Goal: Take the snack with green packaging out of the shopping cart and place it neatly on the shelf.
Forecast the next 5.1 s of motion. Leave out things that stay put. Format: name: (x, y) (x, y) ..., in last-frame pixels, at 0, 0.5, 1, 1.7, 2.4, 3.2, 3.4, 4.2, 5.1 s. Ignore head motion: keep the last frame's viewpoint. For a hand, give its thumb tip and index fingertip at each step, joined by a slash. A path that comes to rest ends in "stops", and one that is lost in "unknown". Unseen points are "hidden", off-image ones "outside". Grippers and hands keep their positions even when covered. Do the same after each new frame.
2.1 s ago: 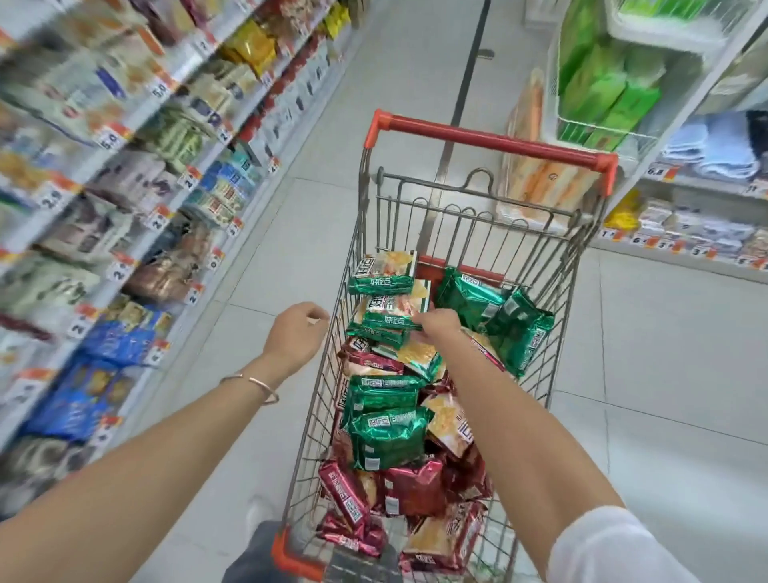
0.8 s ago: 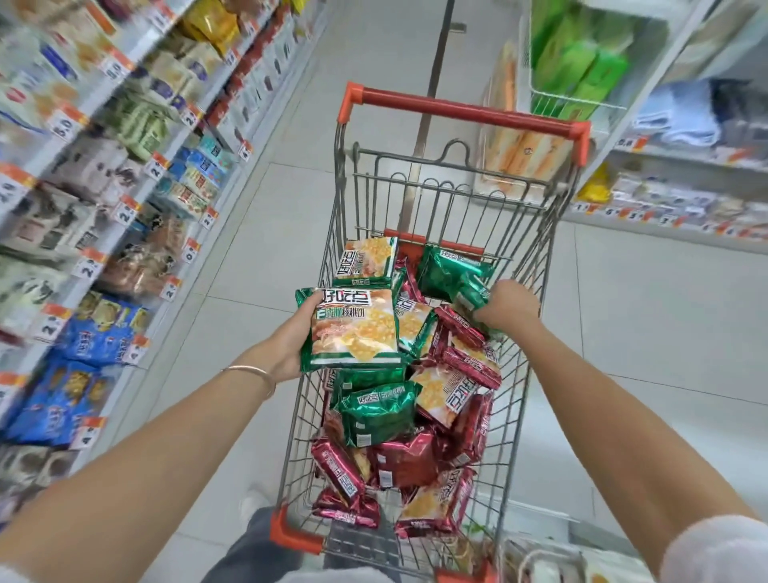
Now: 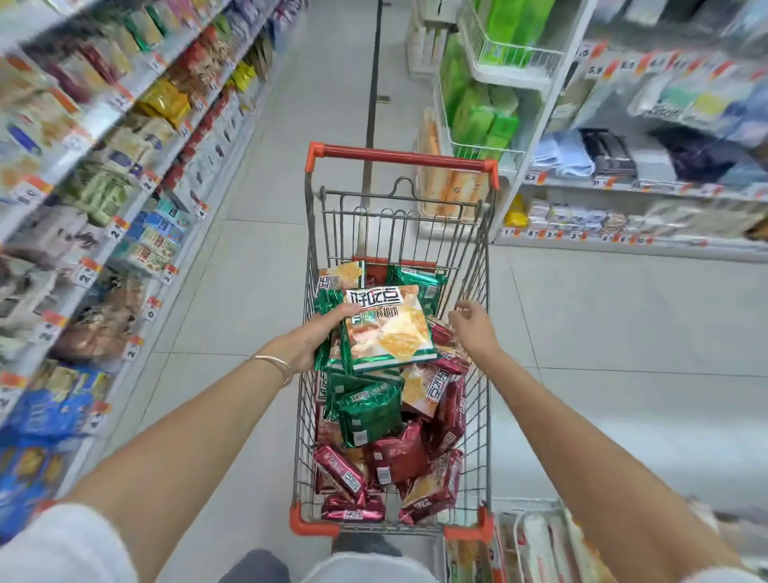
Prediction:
green cracker packet: (335, 346) (398, 540) outside hidden hidden hidden hidden hidden hidden
green cracker packet: (386, 327) (437, 516) hidden hidden hidden hidden hidden hidden hidden
left hand: (367, 311)/(344, 320) (434, 504)/(413, 434) unknown
right hand: (448, 317)/(453, 304) (470, 500)/(445, 507) unknown

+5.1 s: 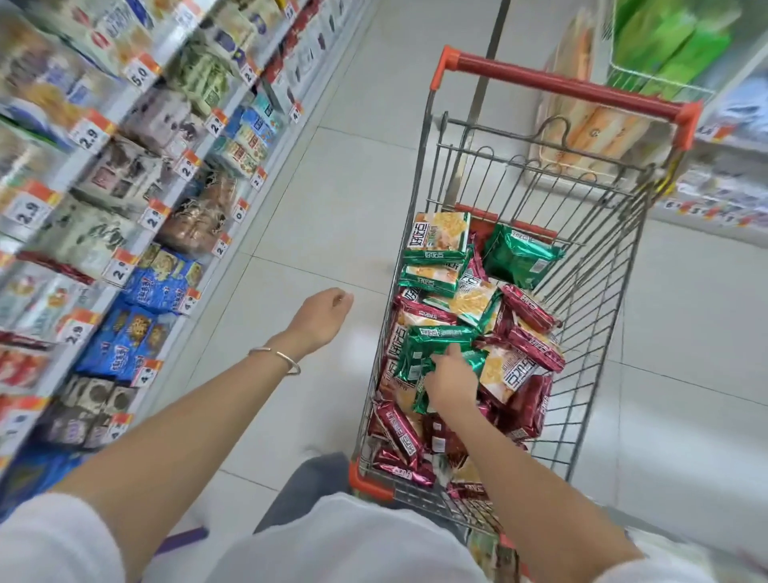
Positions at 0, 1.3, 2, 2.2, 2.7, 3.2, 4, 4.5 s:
green cracker packet: (450, 379) (360, 286) (392, 274) (427, 288) (477, 312) hidden hidden hidden
green cracker packet: (430, 349) (431, 346) (518, 353) (507, 330) (526, 378) outside hidden outside
left hand: (349, 297)/(349, 310) (354, 271)/(360, 276) (387, 263)/(383, 262) (446, 258)/(424, 271) (538, 324)/(487, 287) outside unknown
right hand: (440, 377)/(435, 366) (406, 366)/(421, 321) (552, 336)/(552, 318) (549, 327)/(538, 302) (537, 359)/(513, 374) outside unknown

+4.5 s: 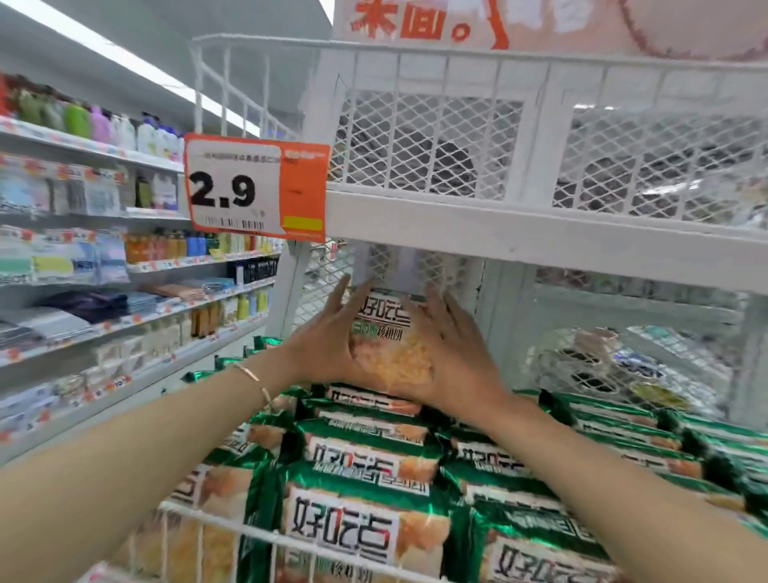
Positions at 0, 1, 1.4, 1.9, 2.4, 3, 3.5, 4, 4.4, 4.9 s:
green cracker packet: (391, 340) (380, 303) stops
left hand: (390, 388)/(376, 273) (116, 474)/(110, 415) unknown
right hand: (383, 385)/(408, 290) (232, 487)/(255, 405) outside unknown

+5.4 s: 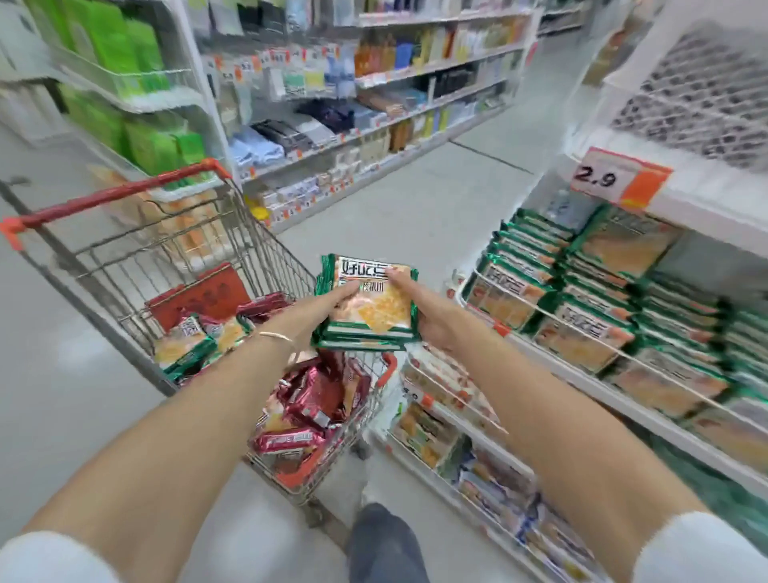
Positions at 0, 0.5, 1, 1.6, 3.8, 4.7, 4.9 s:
green cracker packet: (362, 340) (592, 330) hidden hidden hidden hidden hidden
green cracker packet: (371, 298) (611, 286) (631, 261) (627, 261) hidden hidden hidden
green cracker packet: (184, 347) hidden hidden hidden (185, 350) (161, 420) (166, 412)
green cracker packet: (228, 338) (228, 338) (228, 338) (228, 338) (228, 338) (214, 346) (204, 330)
left hand: (367, 276)/(354, 300) (623, 264)/(554, 248) (615, 279)/(589, 237) (625, 266)/(615, 213) (126, 370)/(133, 370) (142, 366)/(140, 400) (117, 360)/(142, 394)
right hand: (385, 275)/(375, 296) (621, 283)/(606, 292) (626, 270)/(670, 253) (612, 284)/(641, 242) (200, 331)/(208, 336) (212, 343)/(235, 339) (206, 324)/(226, 324)

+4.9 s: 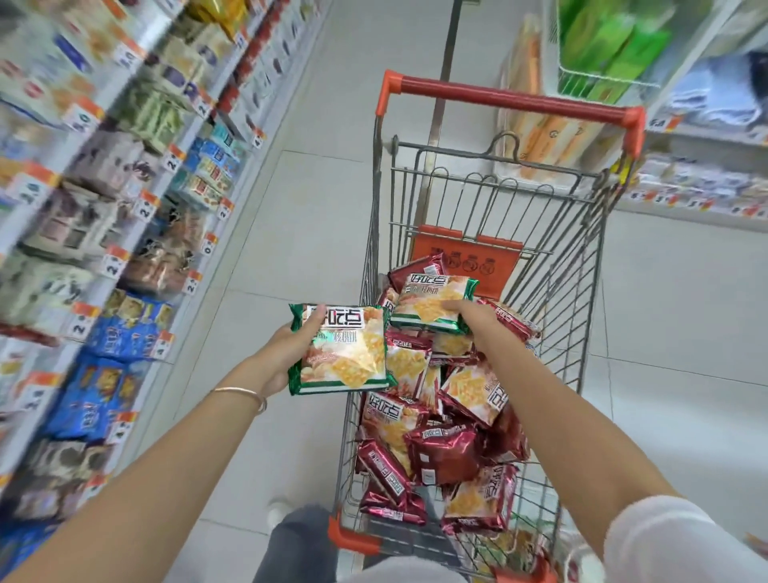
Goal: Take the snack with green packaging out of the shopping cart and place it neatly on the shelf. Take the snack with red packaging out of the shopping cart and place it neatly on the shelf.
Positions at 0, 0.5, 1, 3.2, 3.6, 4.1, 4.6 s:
green cracker packet: (341, 349) (407, 383) outside hidden hidden hidden hidden
green cracker packet: (432, 303) (445, 343) outside hidden hidden hidden hidden
left hand: (333, 302)/(333, 331) (401, 272)/(414, 325) outside/(488, 565) unknown
right hand: (437, 304)/(456, 311) (465, 363)/(454, 359) outside unknown

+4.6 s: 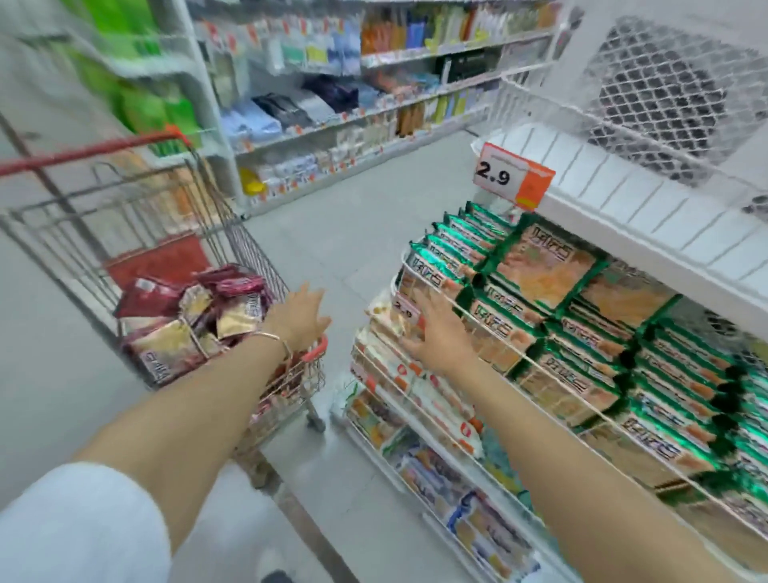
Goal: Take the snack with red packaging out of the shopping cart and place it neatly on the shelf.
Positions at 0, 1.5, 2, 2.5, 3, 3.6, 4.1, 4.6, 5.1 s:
red cracker packet: hidden (229, 283) (193, 283) (199, 358) (185, 361) (145, 337) (168, 323) (169, 303) (190, 274)
red cracker packet: hidden (270, 321) (270, 321) (274, 329) (262, 308) (192, 303) (162, 274) (166, 255) (173, 241)
left hand: (327, 318)/(322, 288) (171, 332)/(173, 340) (146, 319)/(196, 340) (184, 343)/(186, 361) (137, 346)/(176, 357) (121, 301)/(170, 316) (109, 302)/(157, 314) (121, 255)/(164, 279) (151, 231)/(173, 258)
right hand: (398, 338)/(417, 289) (237, 280)/(236, 291) (228, 270)/(231, 268) (258, 314)/(264, 310) (246, 297)/(253, 283) (222, 284)/(203, 271) (206, 278)/(191, 257) (180, 298)/(172, 277) (180, 236)/(191, 253)

